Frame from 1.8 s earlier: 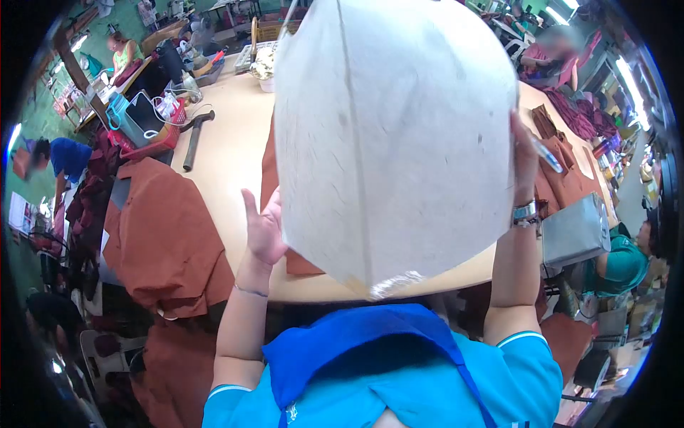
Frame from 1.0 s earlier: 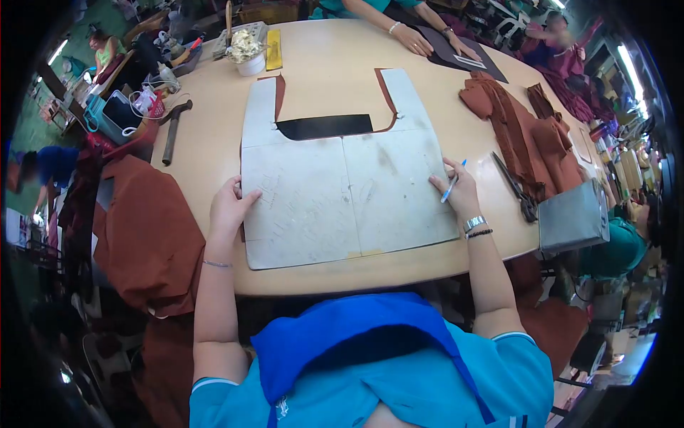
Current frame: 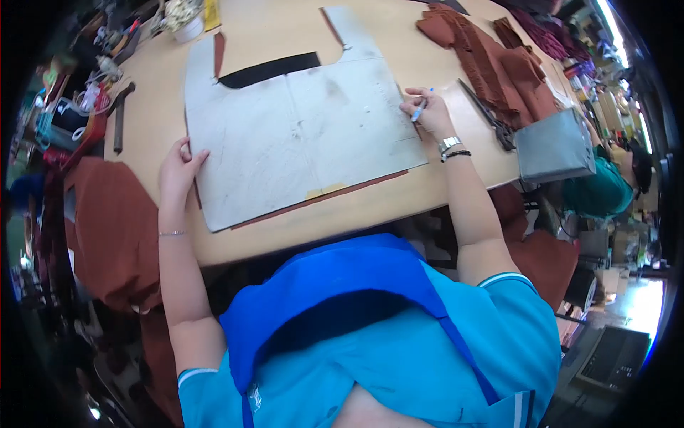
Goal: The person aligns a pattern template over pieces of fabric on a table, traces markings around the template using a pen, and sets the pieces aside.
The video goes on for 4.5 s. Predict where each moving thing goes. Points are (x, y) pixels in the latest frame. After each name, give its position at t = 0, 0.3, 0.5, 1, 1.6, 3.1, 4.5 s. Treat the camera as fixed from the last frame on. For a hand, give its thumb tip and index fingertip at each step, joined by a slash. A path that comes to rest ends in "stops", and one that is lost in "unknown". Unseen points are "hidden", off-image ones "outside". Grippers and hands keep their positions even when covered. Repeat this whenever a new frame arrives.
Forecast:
grey pattern template: (299, 128) (297, 129) (294, 129) (296, 130) (288, 137) stops
blue ballpoint pen: (421, 107) (423, 110) (425, 109) (434, 97) (338, 63) (242, 62) (378, 48)
left hand: (208, 153)/(190, 139) (207, 154)/(187, 142) (207, 154)/(187, 142) (219, 125)/(202, 107) (277, 101)/(273, 80) (260, 115)/(228, 87) (261, 114)/(236, 94)
right hand: (402, 106)/(408, 95) (401, 106)/(405, 93) (403, 106)/(408, 94) (415, 75)/(408, 75) (311, 68)/(311, 65) (223, 76)/(226, 75) (354, 49)/(356, 52)

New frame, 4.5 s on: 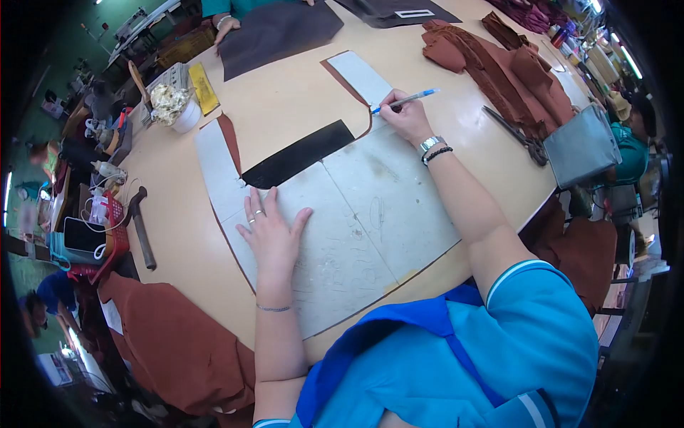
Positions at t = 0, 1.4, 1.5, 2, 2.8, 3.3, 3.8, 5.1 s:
grey pattern template: (347, 209) (347, 209) (347, 209) (347, 209) (347, 209) (347, 209) (347, 209) (375, 230)
blue ballpoint pen: (406, 101) (267, 156) (266, 159) (266, 161) (406, 98) (401, 100) (411, 95) (416, 111)
left hand: (308, 211)/(271, 192) (315, 220)/(260, 193) (315, 220)/(260, 193) (315, 218)/(264, 196) (313, 220)/(274, 207) unknown
right hand: (382, 107)/(383, 109) (251, 179)/(255, 177) (249, 182)/(253, 178) (249, 180)/(253, 177) (381, 106)/(384, 106) (377, 114)/(381, 114) (387, 105)/(388, 104) (392, 100)/(385, 98)

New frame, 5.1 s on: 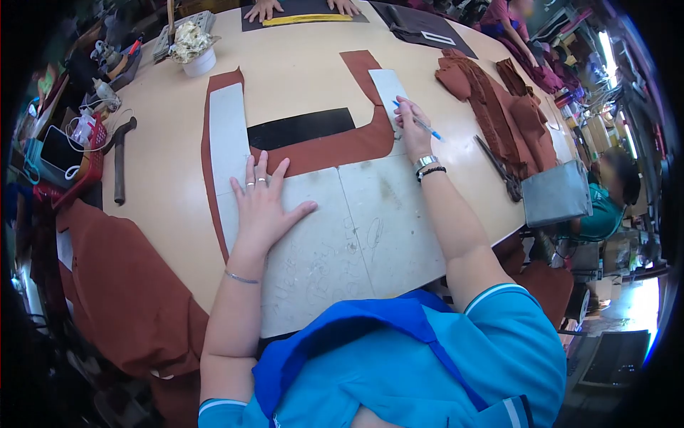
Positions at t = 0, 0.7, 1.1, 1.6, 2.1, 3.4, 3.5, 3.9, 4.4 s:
grey pattern template: (351, 219) (351, 222) (356, 233) (443, 136) (468, 132) stops
blue ballpoint pen: (419, 121) (439, 191) (475, 196) (539, 208) (457, 196) (401, 198) (400, 201) (407, 202) (383, 242)
rust-brown fabric panel: (331, 152) (331, 152) (331, 152) (331, 152) (336, 214) outside stops
rust-brown fabric panel: (128, 284) (128, 284) (128, 284) (128, 284) (128, 284) (128, 284) (133, 294) (124, 299) (211, 233)
right hand: (401, 104)/(394, 101) (425, 180)/(432, 166) (455, 186)/(455, 173) (533, 182)/(535, 172) (449, 179)/(448, 161) (382, 185)/(375, 171) (381, 188)/(374, 174) (380, 188)/(375, 171) (344, 264)/(342, 219)

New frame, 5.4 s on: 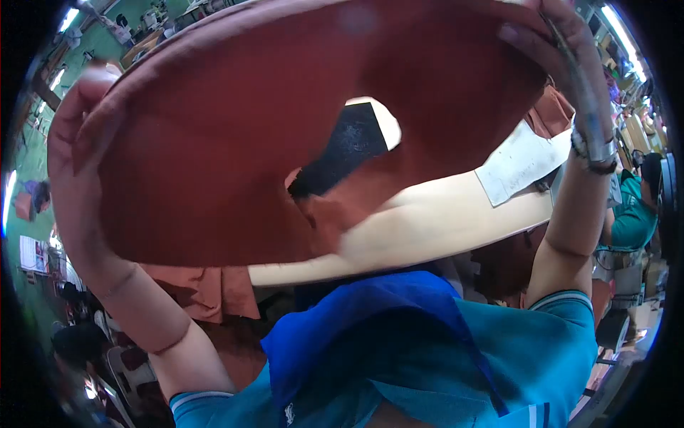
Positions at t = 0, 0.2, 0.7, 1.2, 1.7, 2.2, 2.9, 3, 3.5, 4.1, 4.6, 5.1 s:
grey pattern template: (518, 163) (518, 163) (518, 163) (518, 163) (518, 163) (518, 163) (493, 121) (491, 118) (519, 50) (381, 105) (226, 89) (300, 98)
blue ballpoint pen: (572, 70) (501, 40) (488, 18) (430, 154) (455, 197) (459, 205) (538, 150) (551, 140) (608, 86) (517, 99) (427, 89) (440, 104)
rust-brown fabric panel: (289, 118) (361, 116) outside (353, 115) (366, 146) (363, 164) (369, 176) (369, 176) (369, 176) (369, 176) (387, 179) (375, 236)
left hand: (131, 89)/(132, 65) (236, 84)/(230, 85) (241, 8)/outside (283, 159)/(281, 156) (300, 192)/(300, 189) (300, 219)/(298, 213) (305, 190)/(282, 158) (312, 198)/(290, 163) (313, 185)/(291, 153) (244, 152)/(243, 135) (133, 215)/(116, 195) unknown
right hand: (506, 38)/(502, 17) (454, 41)/(448, 22) outside (430, 151)/(423, 147) (455, 195)/(446, 184) (455, 202)/(449, 193) (526, 169)/(528, 171) (525, 159)/(527, 158) (571, 39)/(564, 28) (478, 78)/(466, 69) (419, 87)/(430, 85) unknown

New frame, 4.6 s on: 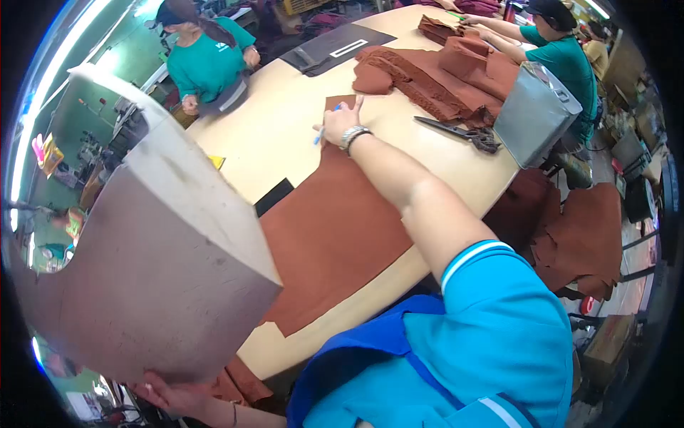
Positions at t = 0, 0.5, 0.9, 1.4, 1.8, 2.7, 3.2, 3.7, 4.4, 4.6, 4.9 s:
grey pattern template: (150, 251) (196, 236) (242, 222) (307, 250) (307, 242) (308, 241) (312, 241) stops
blue ballpoint pen: (326, 126) (338, 141) (352, 158) (407, 189) (410, 187) (411, 183) (416, 179) (411, 170) (300, 179) (300, 186) (301, 186)
rust-brown fabric panel: (331, 235) (220, 191) stops

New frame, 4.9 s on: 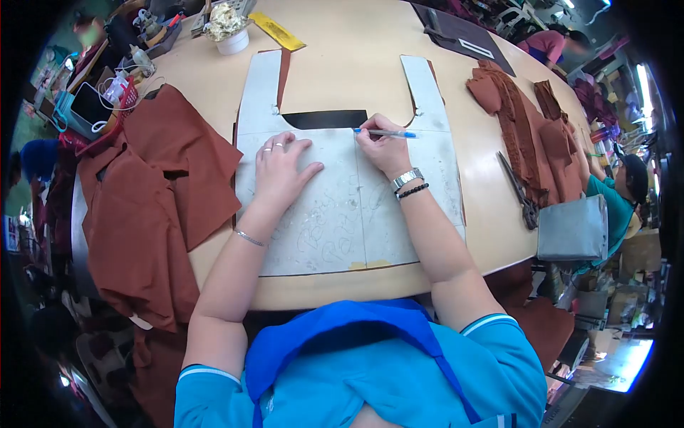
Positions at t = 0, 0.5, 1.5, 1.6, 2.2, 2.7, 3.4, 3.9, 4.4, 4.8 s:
grey pattern template: (357, 193) (357, 193) (357, 193) (357, 193) (357, 193) (357, 193) (367, 211) (509, 146) stops
blue ballpoint pen: (386, 133) (374, 111) (308, 102) (319, 98) (451, 118) (449, 118) (488, 197) (564, 226) (432, 164) (337, 106)
left hand: (319, 167)/(306, 145) (316, 168)/(289, 133) (316, 167)/(287, 130) (317, 167)/(289, 131) (315, 167)/(290, 133) (316, 167)/(289, 132) (280, 183)/(240, 148) (266, 168)/(227, 149) (302, 144)/(276, 120) (305, 143)/(280, 117)
right hand: (362, 131)/(365, 131) (346, 109)/(347, 107) (286, 110)/(288, 109) (295, 102)/(296, 101) (427, 114)/(428, 116) (426, 113)/(426, 115) (467, 185)/(470, 175) (569, 202)/(579, 202) (417, 147)/(409, 137) (311, 109)/(309, 106)

